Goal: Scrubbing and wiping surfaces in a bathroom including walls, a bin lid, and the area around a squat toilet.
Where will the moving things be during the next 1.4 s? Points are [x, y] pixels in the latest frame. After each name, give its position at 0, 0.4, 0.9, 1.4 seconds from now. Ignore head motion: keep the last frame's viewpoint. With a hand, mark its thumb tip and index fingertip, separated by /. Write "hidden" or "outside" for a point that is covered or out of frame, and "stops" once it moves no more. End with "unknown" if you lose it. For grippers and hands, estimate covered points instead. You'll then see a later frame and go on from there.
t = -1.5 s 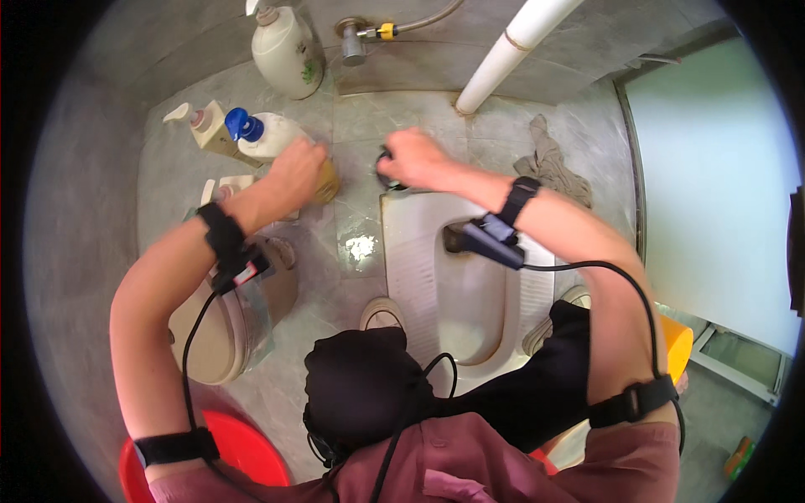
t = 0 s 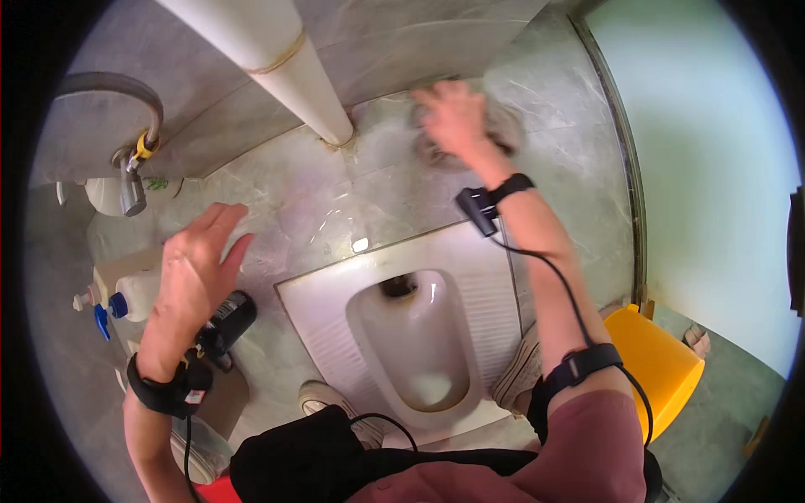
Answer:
gray cleaning rag: [478, 130] [368, 228] [307, 211] [225, 218]
left hand: [247, 246]/[246, 217] [210, 299]/[203, 273] [170, 366]/[157, 340] [167, 409]/[146, 387]
right hand: [418, 121]/[404, 98] [325, 233]/[315, 191] [296, 195]/[302, 160] [234, 216]/[221, 199]

